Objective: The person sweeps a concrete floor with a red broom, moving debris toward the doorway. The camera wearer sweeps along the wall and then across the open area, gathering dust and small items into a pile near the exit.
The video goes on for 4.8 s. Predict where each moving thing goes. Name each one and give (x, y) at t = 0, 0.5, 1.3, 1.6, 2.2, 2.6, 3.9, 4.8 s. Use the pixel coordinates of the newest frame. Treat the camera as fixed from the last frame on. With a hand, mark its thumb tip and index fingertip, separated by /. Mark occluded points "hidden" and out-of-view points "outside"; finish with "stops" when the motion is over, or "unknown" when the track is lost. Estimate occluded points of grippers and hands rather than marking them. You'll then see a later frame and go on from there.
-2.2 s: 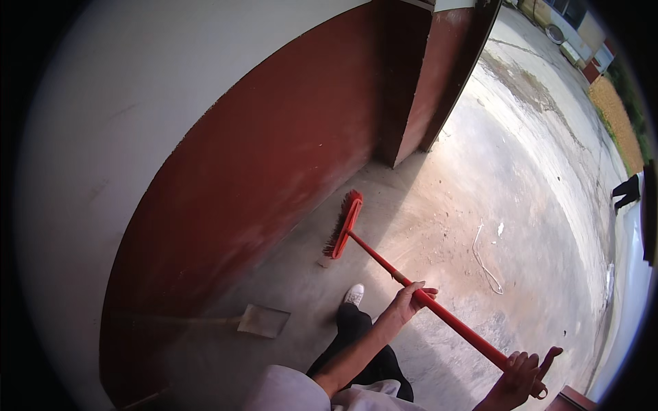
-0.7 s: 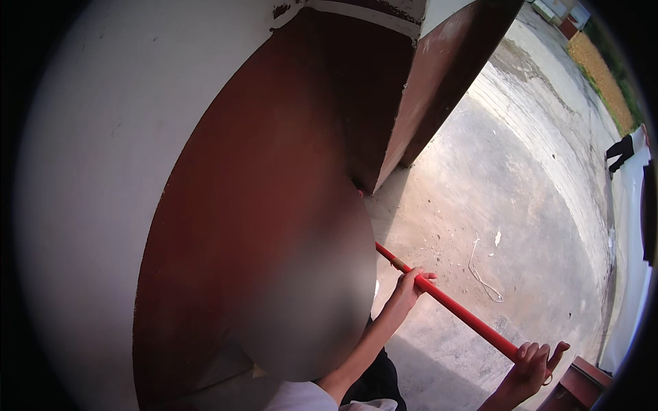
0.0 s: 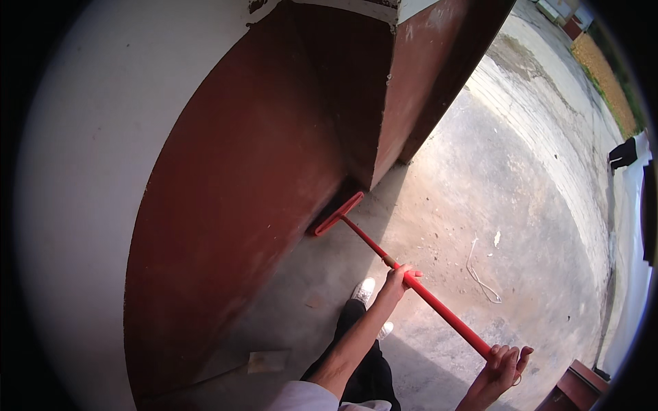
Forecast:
red broom: (391, 262) (397, 291) (413, 284) (441, 282) (437, 288) (448, 357) (391, 323) (388, 356)
left hand: (408, 265)/(410, 268) (417, 293)/(420, 295) (428, 285)/(429, 288) (454, 281)/(456, 286) (449, 292)/(448, 298) (478, 389)/(485, 376) (402, 318)/(401, 320) (412, 351)/(415, 353)
right hand: (515, 353)/(530, 342) (534, 384)/(549, 377) (519, 386)/(533, 377) (544, 405)/(563, 394) unknown

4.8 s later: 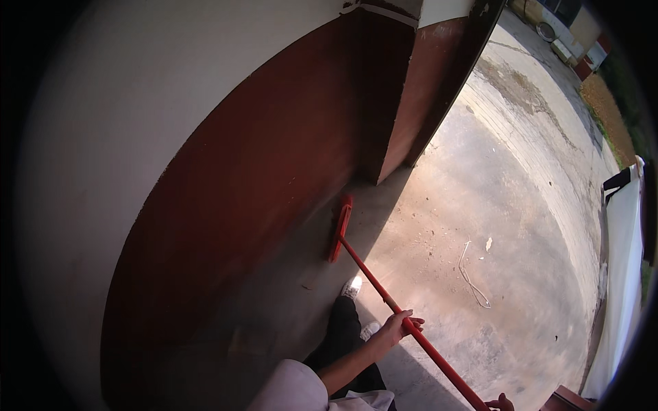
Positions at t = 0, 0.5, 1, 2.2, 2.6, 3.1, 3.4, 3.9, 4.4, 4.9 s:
red broom: (390, 302) (289, 303) (361, 238) (390, 220) (411, 237) (384, 247) (428, 255) (390, 233) (401, 227) (428, 226)
left hand: (410, 311)/(412, 316) (305, 301)/(310, 302) (386, 247)/(388, 251) (408, 233)/(409, 238) (429, 254)/(431, 260) (399, 260)/(401, 265) (444, 272)/(444, 278) (410, 247)/(412, 252) (417, 247)/(418, 251) (449, 244)/(450, 250)
right hand: outside/(493, 397) (377, 279)/(381, 274) (489, 274)/(494, 275) (521, 292)/(519, 310) (519, 318)/(515, 330) (505, 311)/(504, 321) (544, 343)/(541, 358) (505, 297)/(509, 297) (506, 305)/(508, 306) (556, 289)/(559, 291)

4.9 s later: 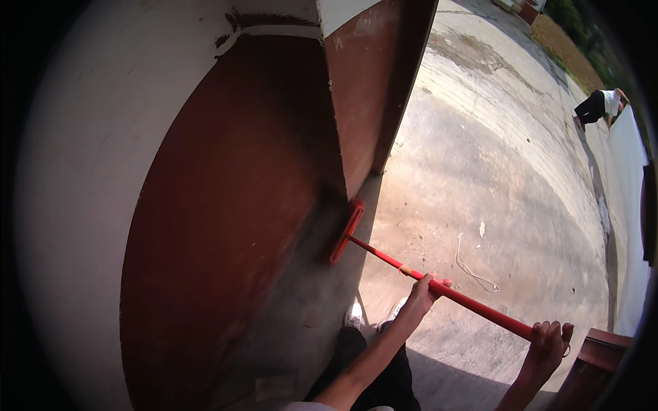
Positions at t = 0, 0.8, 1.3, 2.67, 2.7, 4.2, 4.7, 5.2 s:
red broom: (405, 270) (446, 232) (444, 233) (441, 223) (443, 223) (452, 267) (447, 216) (441, 206)
left hand: (435, 271)/(437, 276) (460, 237)/(463, 241) (457, 241)/(460, 245) (443, 225)/(444, 229) (446, 227)/(447, 231) (455, 272)/(457, 275) (447, 221)/(449, 225) (446, 217)/(447, 221)
right hand: (559, 325)/(563, 324) (569, 277)/(571, 273) (573, 283)/(575, 280) (564, 260)/(564, 263) (568, 262)/(568, 265) (583, 292)/(588, 299) (578, 241)/(583, 241) (577, 227)/(581, 224)

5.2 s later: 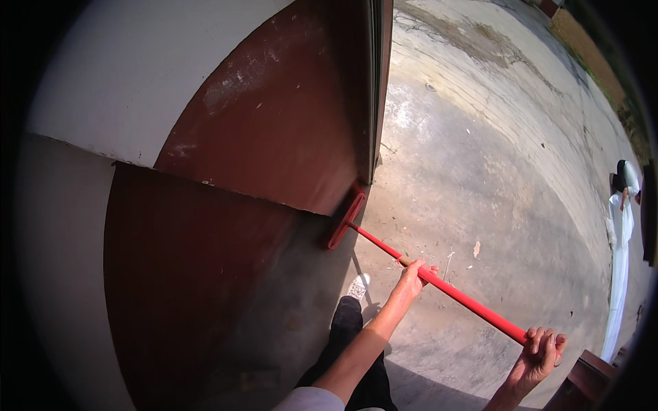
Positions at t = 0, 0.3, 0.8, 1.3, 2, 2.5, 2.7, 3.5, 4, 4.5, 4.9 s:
red broom: (404, 261) (406, 257) (405, 263) (404, 263) (453, 262) (439, 246) (442, 238) (450, 267) (441, 295) (436, 367) hidden
left hand: (422, 258)/(424, 260) (425, 262)/(426, 265) (423, 271)/(425, 275) (419, 271)/(422, 275) (468, 273)/(467, 278) (444, 256)/(444, 261) (446, 254)/(445, 258) (449, 273)/(448, 278) (434, 276)/(432, 280) (459, 398)/(465, 380) unknown
right hand: (552, 337)/(557, 336) (568, 347)/(566, 362) (559, 366)/(559, 379) (549, 371)/(540, 392) outside outside (484, 407)/(487, 410) outside outside outside outside

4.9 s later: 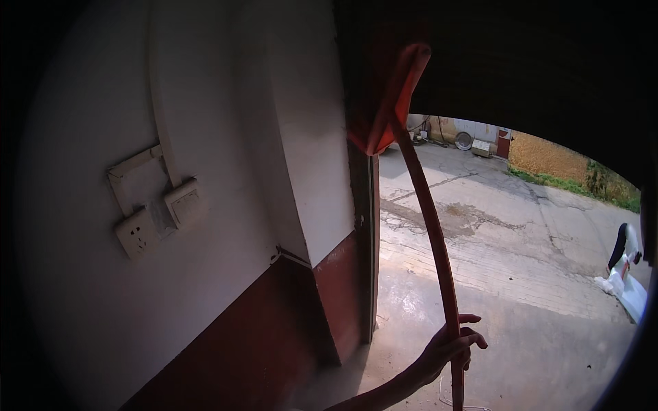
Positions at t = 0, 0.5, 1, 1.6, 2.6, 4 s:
red broom: (444, 267) (400, 286) (389, 361) (381, 385) (400, 364) (397, 370)
left hand: (474, 337)/(478, 321) (414, 304)/(415, 295) (405, 371)/(403, 369) (397, 399)/(389, 401) (415, 379)/(419, 384) (408, 388)/(408, 391)
right hand: (446, 410)/(444, 410) outside outside outside (532, 404)/(539, 390) (512, 357)/(516, 344)

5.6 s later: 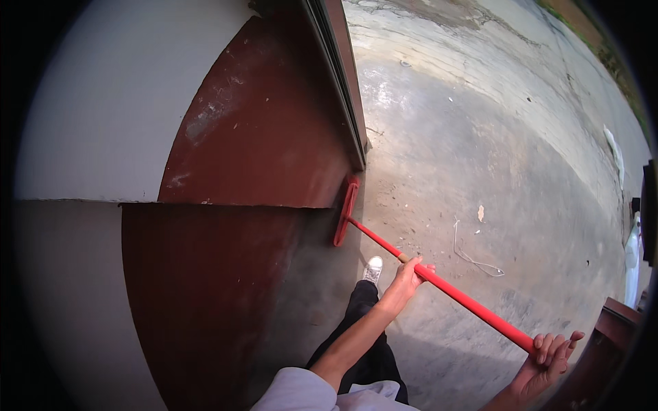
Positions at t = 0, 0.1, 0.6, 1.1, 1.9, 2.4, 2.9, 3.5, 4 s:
red broom: (403, 258) (402, 256) (389, 255) (394, 232) (406, 239) (415, 243) (405, 238) (449, 253) (393, 230)
left hand: (424, 257)/(426, 259) (415, 255)/(417, 258) (406, 255)/(407, 258) (414, 236)/(413, 239) (418, 244)/(419, 247) (426, 248)/(426, 251) (415, 243)/(416, 246) (464, 259)/(465, 264) (408, 233)/(410, 238)
right hand: (567, 347)/(578, 331) (559, 334)/(568, 321) (551, 332)/(556, 322) (557, 325)/(562, 316) (569, 334)/(556, 351) (575, 347)/(569, 356) (564, 333)/(560, 339) (583, 390)/(578, 395) (550, 320)/(556, 317)

